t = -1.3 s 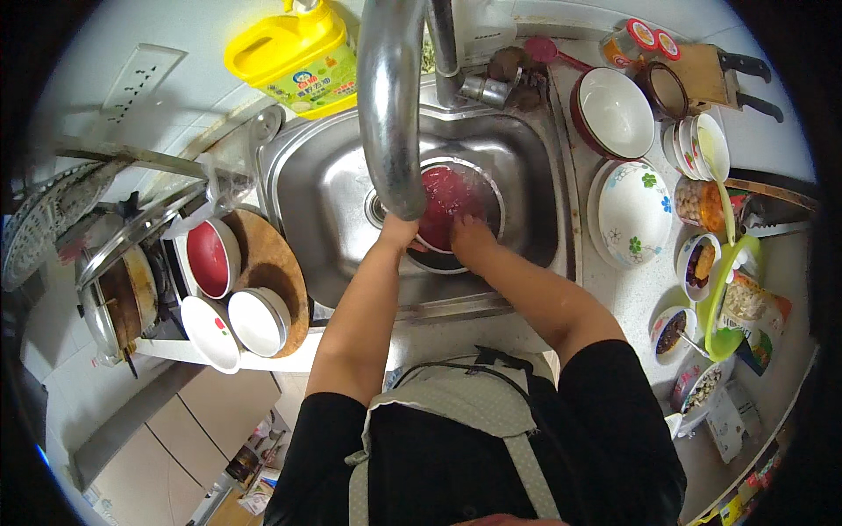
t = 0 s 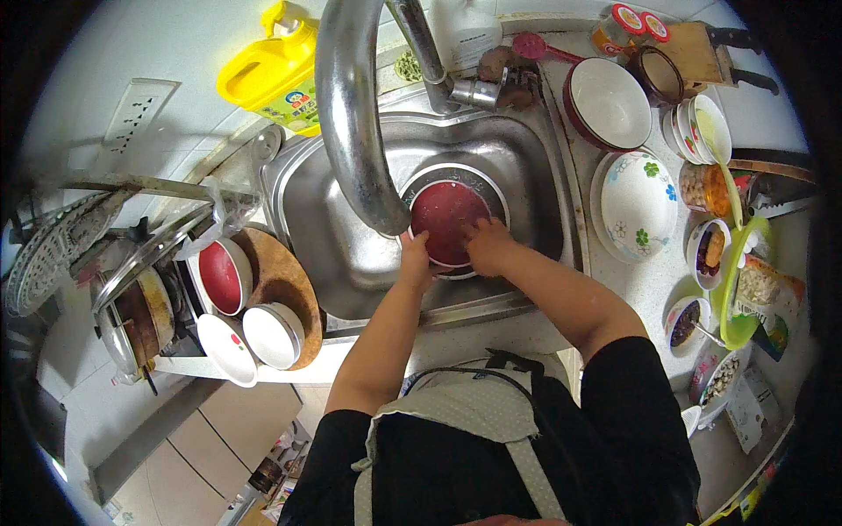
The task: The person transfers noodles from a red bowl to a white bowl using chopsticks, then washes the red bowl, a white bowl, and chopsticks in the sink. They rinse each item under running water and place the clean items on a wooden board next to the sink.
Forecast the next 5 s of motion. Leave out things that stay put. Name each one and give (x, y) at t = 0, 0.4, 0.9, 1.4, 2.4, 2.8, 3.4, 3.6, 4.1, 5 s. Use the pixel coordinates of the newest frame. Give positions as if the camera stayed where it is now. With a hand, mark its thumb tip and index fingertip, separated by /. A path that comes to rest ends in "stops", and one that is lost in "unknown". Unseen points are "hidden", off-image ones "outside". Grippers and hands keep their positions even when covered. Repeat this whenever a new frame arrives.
white bowl with red interior: (449, 222) (454, 215) (456, 216) (459, 214) (436, 212) (419, 217) (422, 235) (427, 242) (455, 242) (205, 380)
left hand: (428, 232)/(417, 216) (424, 217)/(414, 207) (427, 209)/(414, 201) (427, 214)/(418, 200) (412, 233)/(396, 192) (387, 241)/(370, 198) (402, 249)/(382, 223) (415, 238)/(377, 216) (394, 210)/(424, 212) (218, 376)/(221, 366)
right hand: (475, 254)/(462, 242) (444, 229)/(437, 223) (439, 197)/(435, 185) (430, 222)/(432, 201) (518, 221)/(517, 200) (466, 244)/(462, 218) (467, 261)/(452, 245) (443, 285)/(445, 274) (494, 231)/(475, 222) (261, 291)/(250, 275)

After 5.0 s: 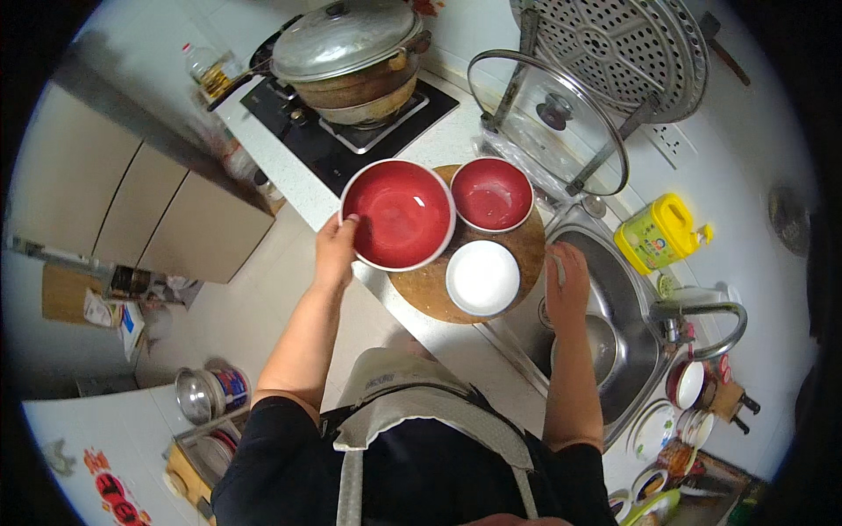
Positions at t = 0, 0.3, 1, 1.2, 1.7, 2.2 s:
white bowl with red interior: (397, 214) (380, 212) (388, 220) (384, 219) (431, 195) (431, 195)
white bowl with red interior: (492, 195) (490, 197) (506, 207) (560, 262) (598, 362) (574, 346)
left hand: (353, 214)/(361, 212) (341, 206)/(344, 212) (355, 215)/(343, 218) (347, 212)/(337, 214) (375, 181)/(368, 171) (543, 350)/(545, 335)
right hand: (547, 263)/(551, 247) (515, 222)/(523, 217) (532, 236)/(524, 235) (579, 296)/(572, 288) (612, 378)/(620, 375) (575, 370)/(573, 366)

